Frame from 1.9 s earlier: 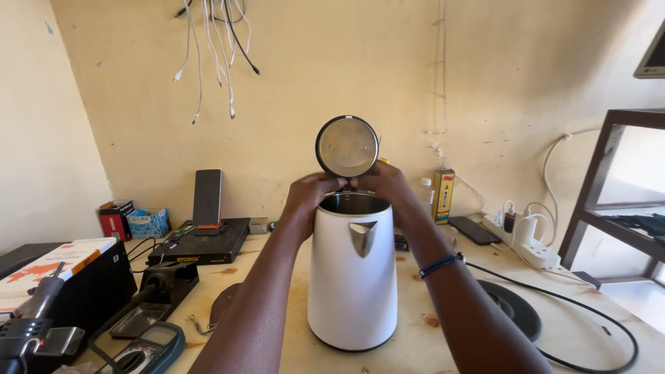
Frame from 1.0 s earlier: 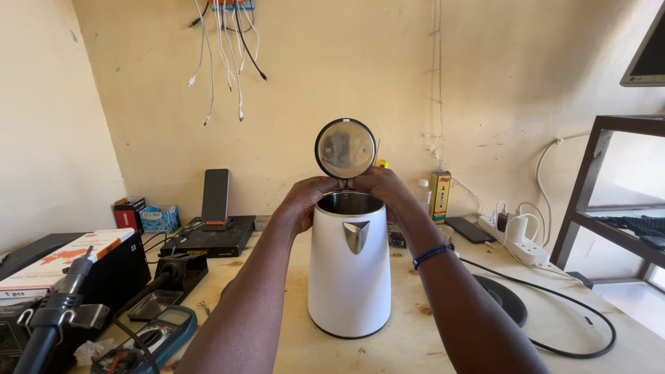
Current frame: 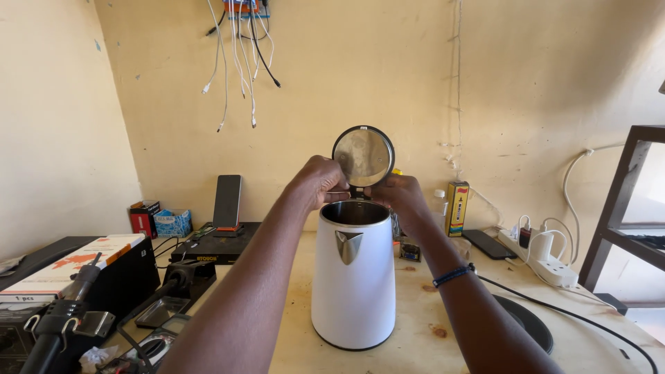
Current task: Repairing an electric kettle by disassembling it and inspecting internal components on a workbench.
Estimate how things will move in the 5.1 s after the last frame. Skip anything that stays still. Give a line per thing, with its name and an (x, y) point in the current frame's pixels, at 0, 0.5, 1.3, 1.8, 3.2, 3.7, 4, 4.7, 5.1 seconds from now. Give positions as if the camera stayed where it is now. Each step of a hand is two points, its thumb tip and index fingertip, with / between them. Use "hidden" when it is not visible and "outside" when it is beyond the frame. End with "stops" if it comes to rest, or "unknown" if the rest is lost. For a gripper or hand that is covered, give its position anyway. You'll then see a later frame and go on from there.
white electric kettle with black lid and handle: (353, 275) (355, 280) (342, 284) (343, 284) (344, 286) (343, 289) (343, 287) (345, 283) (355, 289)
left hand: (347, 186)/(345, 171) (394, 149)/(327, 153) (370, 146)/(338, 155) (377, 141)/(342, 154) (384, 147)/(337, 154) (384, 147)/(338, 153) (367, 148)/(344, 162) (373, 139)/(372, 156) (356, 215)/(369, 200)
right hand: (363, 193)/(367, 193) (363, 198)/(364, 188) (390, 236)/(376, 213) (391, 228)/(375, 193) (380, 255)/(358, 222) (345, 232)/(340, 216) (347, 211)/(344, 210) (354, 215)/(350, 218) (357, 210)/(352, 217)

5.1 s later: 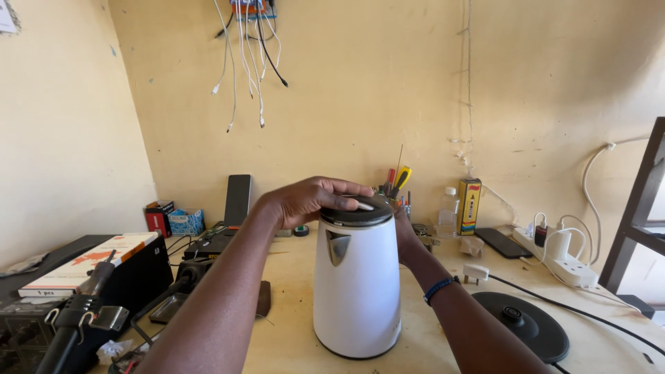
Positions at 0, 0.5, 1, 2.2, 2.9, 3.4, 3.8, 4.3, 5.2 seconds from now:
white electric kettle with black lid and handle: (357, 280) (353, 269) (345, 229) (312, 226) (305, 229) (303, 225) (308, 227) (305, 237) (305, 237)
left hand: (357, 207)/(370, 193) (360, 199)/(365, 185) (338, 204)/(302, 187) (349, 224)/(340, 209) (325, 264)/(315, 229) (325, 257)/(318, 228) (330, 237)/(321, 230) (348, 249)/(347, 235) (368, 288)/(364, 293)
right hand: (359, 204)/(354, 210) (358, 201)/(354, 213) (381, 202)/(378, 194) (328, 200)/(331, 183) (394, 215)/(389, 205) (517, 248)/(521, 249) (513, 255)/(520, 254) (352, 234)/(350, 229) (392, 182)/(393, 189)

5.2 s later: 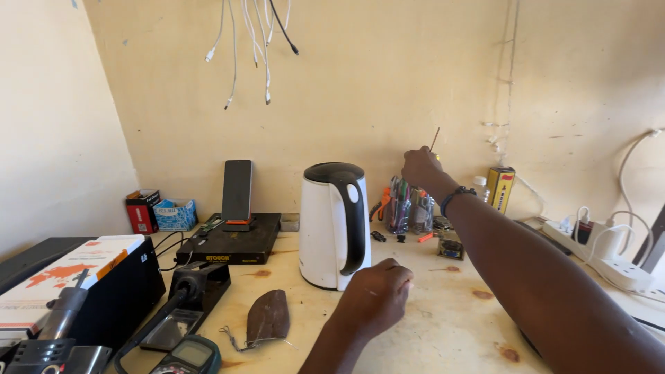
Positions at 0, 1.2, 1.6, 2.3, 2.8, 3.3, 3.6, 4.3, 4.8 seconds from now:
white electric kettle with black lid and handle: (335, 226) (335, 226) (335, 226) (330, 232) (323, 217) (314, 231) (310, 234) (312, 242) (311, 241)
long red-handled screwdriver: hidden (420, 170) (403, 180) (412, 178) (449, 168) (432, 173) (424, 177) (416, 179) (405, 184)
left hand: (403, 285)/(400, 290) (350, 233)/(343, 226) (346, 233)/(337, 224) (358, 235)/(330, 221) (348, 199)/(341, 199) (335, 181)/(326, 187) (329, 183)/(316, 187) (328, 194)/(309, 197) (318, 200)/(299, 207)
right hand: (412, 169)/(412, 175) (470, 126)/(457, 126) (448, 135)/(438, 134) (452, 143)/(451, 138) (498, 131)/(502, 122) (466, 142)/(469, 126) (455, 148)/(454, 136) (441, 152)/(438, 145) (428, 155)/(427, 148)

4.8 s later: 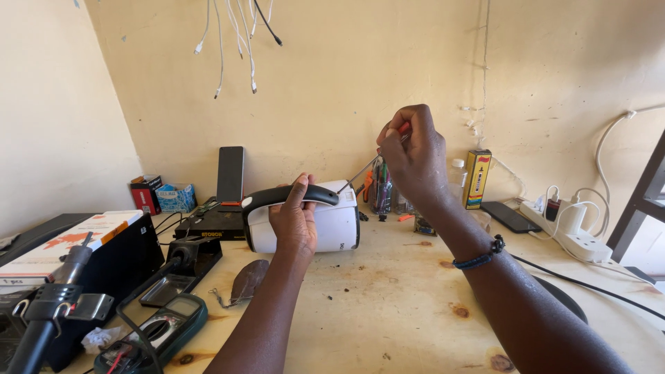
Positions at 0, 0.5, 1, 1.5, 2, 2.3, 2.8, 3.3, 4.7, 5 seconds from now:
long red-handled screwdriver: (375, 160) (371, 163) (358, 173) (350, 180) (355, 185) (347, 188) (342, 193) (340, 192) (352, 191) (346, 190)
left hand: (306, 179)/(290, 185) (317, 189)/(300, 194) (316, 189)/(301, 195) (320, 189)/(303, 195) (322, 194)/(306, 199) stops
right hand: (393, 133)/(391, 127) (386, 141)/(383, 135) (371, 155)/(367, 150) (346, 156)/(345, 150) (350, 160)/(363, 158) (345, 170)/(354, 171) (340, 180)/(357, 183) (342, 185)/(347, 186) (356, 172)/(369, 182) (357, 182)/(357, 180)

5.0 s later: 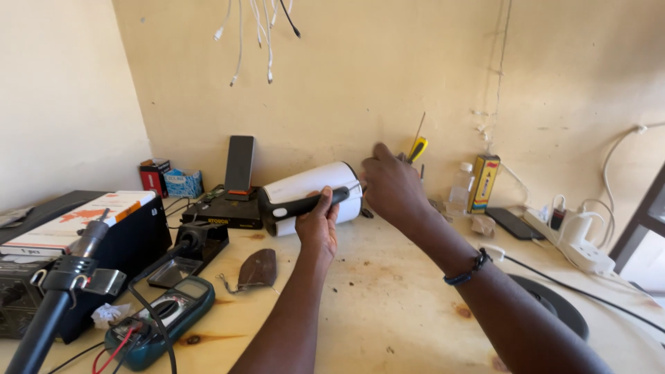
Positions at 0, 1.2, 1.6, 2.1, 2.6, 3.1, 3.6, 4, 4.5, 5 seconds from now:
white electric kettle with black lid and handle: (311, 198) (301, 200) (306, 199) (303, 198) (311, 191) (311, 193) (342, 191) (352, 193) (337, 196) (324, 188)
long red-handled screwdriver: (361, 185) (391, 174) (394, 176) (397, 188) (400, 198) (425, 179) (423, 174) (423, 184) (419, 239) (436, 256)
left hand: (330, 190)/(318, 194) (319, 190)/(325, 190) (326, 192)/(330, 194) (322, 197)/(323, 196) (340, 196)/(337, 196) (327, 168)/(328, 175) (327, 155)/(329, 173) (346, 157)/(333, 159) (327, 172)/(311, 174) (314, 167)/(300, 171)
right hand: (372, 178)/(372, 176) (399, 167)/(393, 166) (399, 169)/(397, 168) (398, 190)/(392, 187) (403, 199)/(398, 195) (435, 180)/(425, 179) (430, 183)/(426, 183) (426, 191)/(423, 191) (422, 246)/(424, 245) (433, 258)/(441, 261)

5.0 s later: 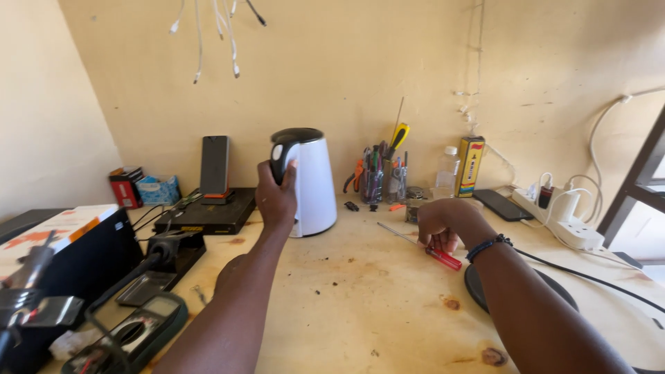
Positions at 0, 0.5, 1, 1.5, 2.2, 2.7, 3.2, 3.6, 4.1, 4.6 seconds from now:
white electric kettle with black lid and handle: (304, 183) (300, 177) (316, 179) (325, 178) (311, 170) (309, 176) stops
long red-handled screwdriver: (424, 246) (435, 255) stops
flat brown curved scrap piece: (229, 270) (229, 270) (229, 270) (229, 270) (236, 277) (240, 281) (250, 244) (249, 250) (246, 259) (244, 267)
left hand: (293, 161)/(279, 166) (293, 162)/(278, 161) (325, 183)/(296, 172) (333, 203)/(311, 189) (303, 206)/(273, 190) (268, 261)/(246, 264) (250, 228)/(251, 217) (255, 242)/(250, 227) (316, 271)/(316, 261) (300, 246)/(297, 241)
right hand: (424, 245)/(432, 247) (429, 236)/(433, 231) (424, 218)/(425, 212) (421, 234)/(420, 230) (410, 236)/(417, 237) (392, 199)/(386, 200) (341, 243)/(329, 240) (287, 249)/(276, 244) (233, 271)/(239, 270) (232, 257)/(237, 259)

